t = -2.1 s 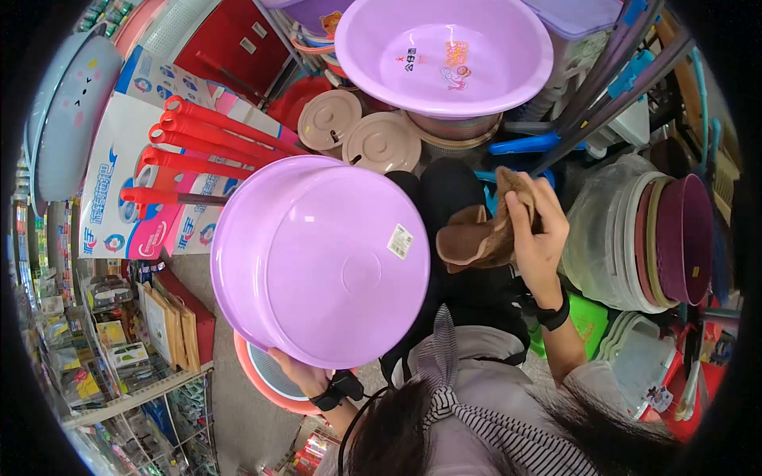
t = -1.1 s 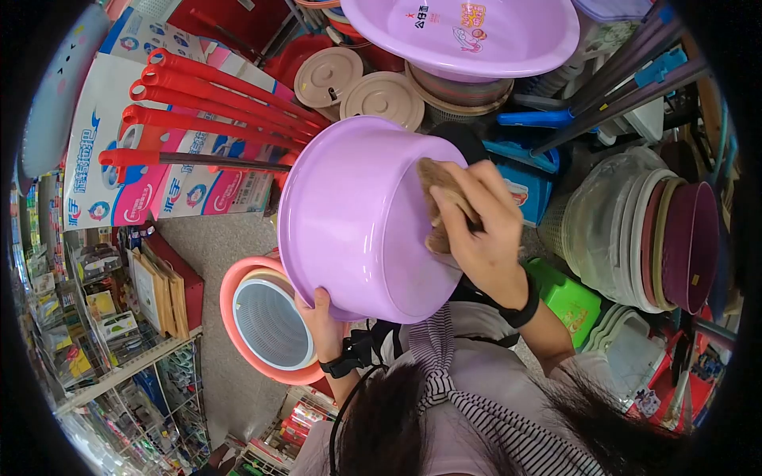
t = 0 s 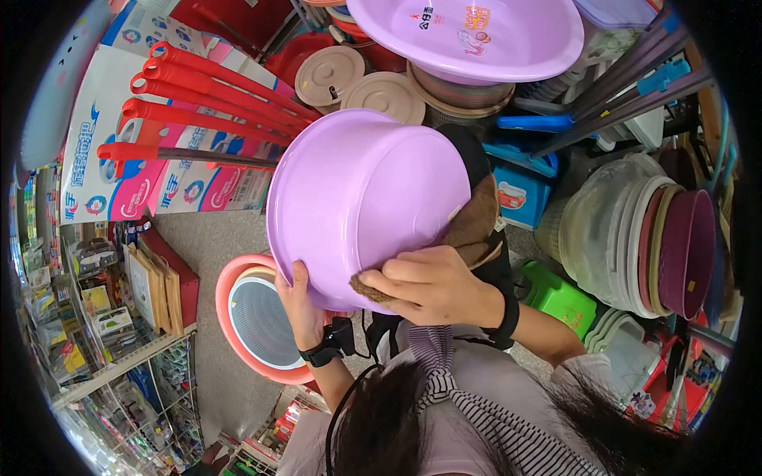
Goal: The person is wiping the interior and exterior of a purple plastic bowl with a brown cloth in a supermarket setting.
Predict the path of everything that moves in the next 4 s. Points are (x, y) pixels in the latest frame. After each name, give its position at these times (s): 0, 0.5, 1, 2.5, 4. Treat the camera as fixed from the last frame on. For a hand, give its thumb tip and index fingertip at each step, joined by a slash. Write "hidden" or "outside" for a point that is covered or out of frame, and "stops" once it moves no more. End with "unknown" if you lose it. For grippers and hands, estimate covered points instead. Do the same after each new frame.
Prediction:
purple plastic basin: (367, 209) (370, 207) (379, 209) (371, 219) (373, 185)
brown cloth: (462, 242) (401, 212) (452, 272) (473, 249) (417, 230)
left hand: (295, 258)/(295, 243) (328, 258)/(314, 239) (334, 261)/(320, 237) (285, 276)/(295, 253) (313, 268)/(315, 242)
right hand: (385, 302)/(368, 278) (400, 219)/(390, 192) (451, 278)/(435, 269) (408, 294)/(391, 281) (413, 257)/(396, 226)

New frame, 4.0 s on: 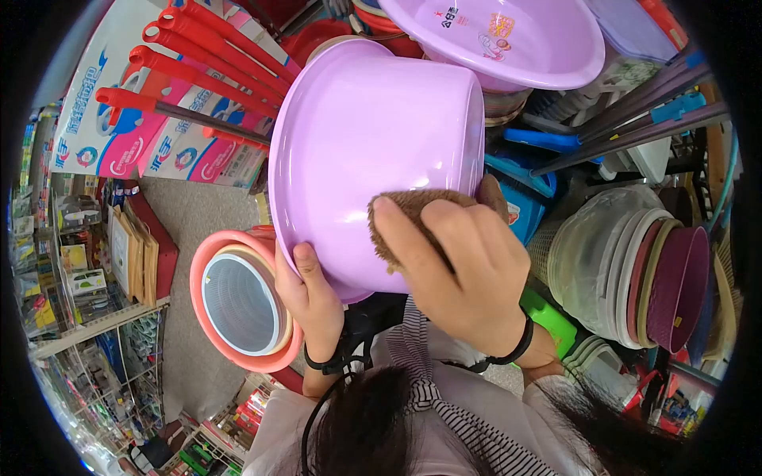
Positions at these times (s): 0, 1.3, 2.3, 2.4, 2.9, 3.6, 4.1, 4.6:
purple plastic basin: (371, 167) (348, 179) (351, 186) (350, 189) (357, 202) (348, 202) (345, 196) (349, 191)
brown cloth: (417, 214) (463, 253) (464, 246) (438, 261) (412, 190) (426, 176) (459, 203) (483, 236)
left hand: (294, 245)/(300, 220) (251, 238)/(261, 218) (260, 254)/(272, 236) (259, 261)/(276, 243) (287, 290)/(286, 258) (261, 262)/(272, 240) (252, 245)/(267, 228) (249, 236)/(268, 220)
right hand: (407, 245)/(395, 205) (468, 245)/(473, 217) (414, 285)/(400, 264) (452, 258)/(447, 235) (423, 177)/(411, 138) (419, 135)/(416, 114) (463, 176)/(464, 160) (438, 277)/(437, 256)

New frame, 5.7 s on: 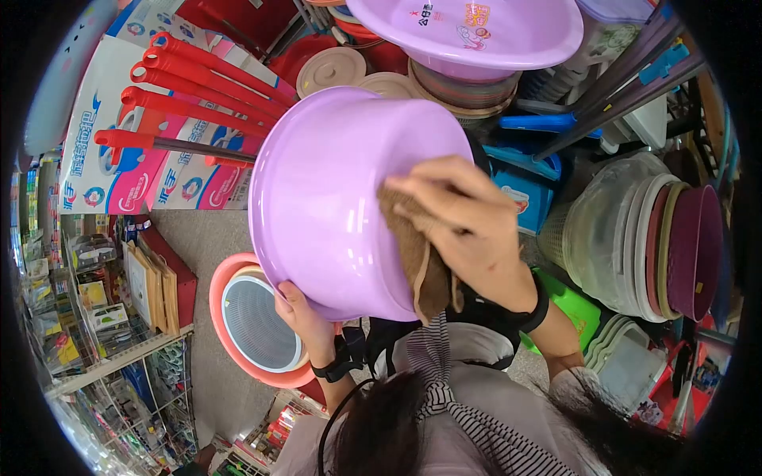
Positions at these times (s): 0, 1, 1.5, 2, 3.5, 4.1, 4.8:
purple plastic basin: (355, 205) (353, 206) (351, 208) (354, 199) (353, 219) (363, 233) (361, 244)
brown cloth: (417, 248) (468, 247) (468, 234) (474, 252) (497, 196) (480, 213) (486, 236)
left hand: (278, 282)/(285, 257) (258, 268)/(273, 246) (262, 272)/(272, 250) (254, 256)/(268, 237) (272, 314)/(290, 286) (263, 297)/(275, 274) (264, 283)/(282, 266)
right hand: (409, 221)/(397, 185) (415, 307)/(401, 292) (430, 259)/(420, 243) (415, 301)/(418, 290) (457, 226)/(440, 200) (481, 184)/(482, 171) (479, 235)/(482, 223)

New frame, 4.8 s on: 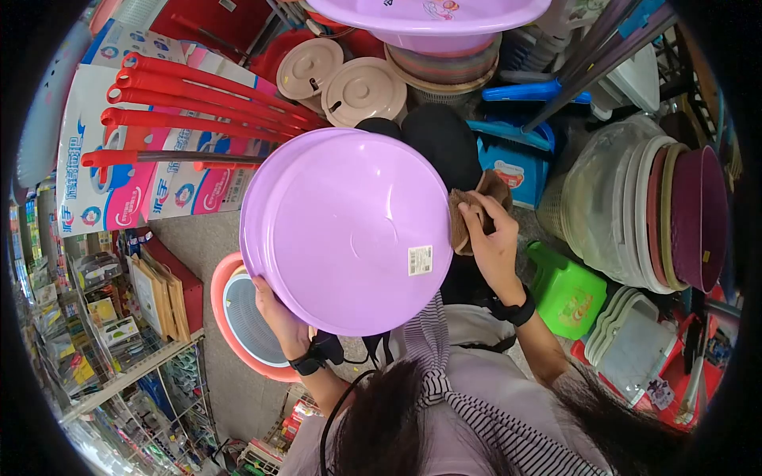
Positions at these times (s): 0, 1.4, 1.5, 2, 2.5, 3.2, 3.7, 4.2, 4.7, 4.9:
purple plastic basin: (348, 232) (364, 172) (365, 171) (364, 171) (382, 195) (388, 202) (388, 205) (388, 203) (399, 204) (404, 200)
brown cloth: (472, 212) (435, 217) (446, 221) (454, 306) (524, 228) (627, 228) (547, 234) (515, 250) (408, 191) (418, 188)
left hand: (255, 279)/(273, 261) (309, 301)/(300, 262) (308, 298)/(301, 257) (287, 327)/(297, 305) (409, 307)/(413, 300) (392, 301)/(380, 281) (290, 259)/(287, 242) (323, 256)/(304, 238) (328, 258)/(305, 237) (338, 266)/(311, 236)
right hand: (464, 212)/(467, 199) (425, 186)/(409, 143) (418, 260)/(397, 230) (464, 302)/(436, 296) (538, 202)/(526, 188) (708, 253)/(711, 214) (670, 256)/(655, 138) (584, 254)/(597, 153) (410, 224)/(422, 155) (404, 177)/(416, 133)

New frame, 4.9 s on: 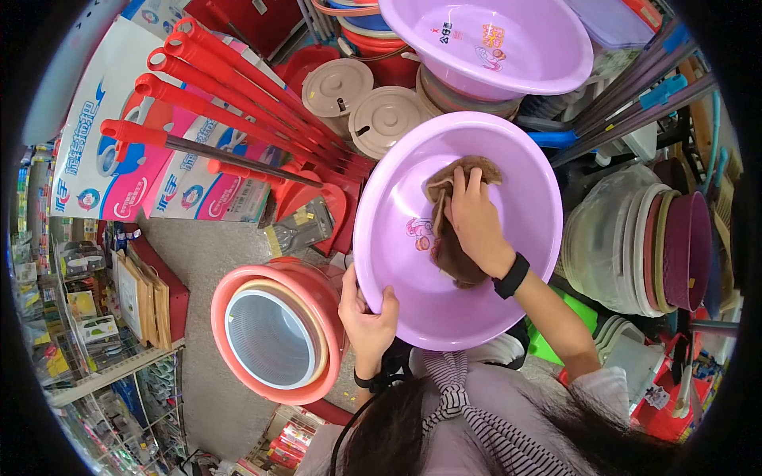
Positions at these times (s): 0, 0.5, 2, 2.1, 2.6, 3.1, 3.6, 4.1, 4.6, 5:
purple plastic basin: (456, 231) (459, 233) (473, 254) (473, 257) (476, 251) (474, 248) (455, 247) (453, 249) (460, 247) (447, 243)
brown cloth: (456, 220) (411, 228) (456, 320) (443, 324) (425, 277) (432, 240) (445, 228) (444, 251) (452, 275) (457, 231)
left hand: (385, 289)/(358, 258) (385, 291)/(356, 256) (384, 289)/(366, 262) (384, 289)/(367, 264) (387, 284)/(369, 257) (393, 276)/(372, 250) (368, 277)/(350, 254) (366, 283)/(347, 261) (372, 279)/(352, 255) (359, 286)/(336, 265)
right hand: (443, 208)/(461, 169) (410, 236)/(397, 212) (466, 306)/(465, 302) (445, 312)/(447, 309) (417, 241)/(410, 219) (428, 239)/(426, 220) (445, 213)/(439, 204) (444, 243)/(436, 237) (420, 305)/(412, 296) (456, 220)/(444, 208)

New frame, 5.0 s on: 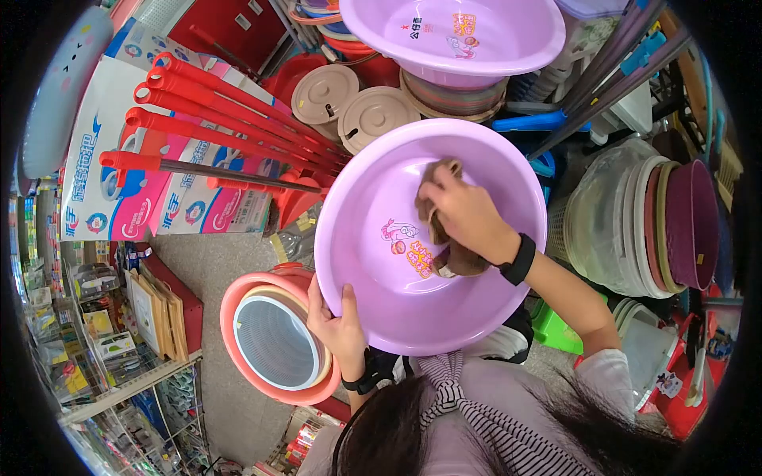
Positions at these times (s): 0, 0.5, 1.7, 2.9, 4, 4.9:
brown cloth: (443, 224) (442, 212) (450, 293) (423, 247) (448, 208) (448, 209)
left hand: (346, 285)/(324, 266) (355, 282)/(330, 260) (351, 284)/(327, 264) (341, 286)/(330, 271) (364, 292)/(347, 286) (361, 295)/(349, 281)
right hand: (441, 213)/(427, 202) (445, 198)/(444, 166) (424, 297)/(421, 293) (404, 283)/(387, 277) (441, 224)/(430, 201) (451, 207)/(447, 182)

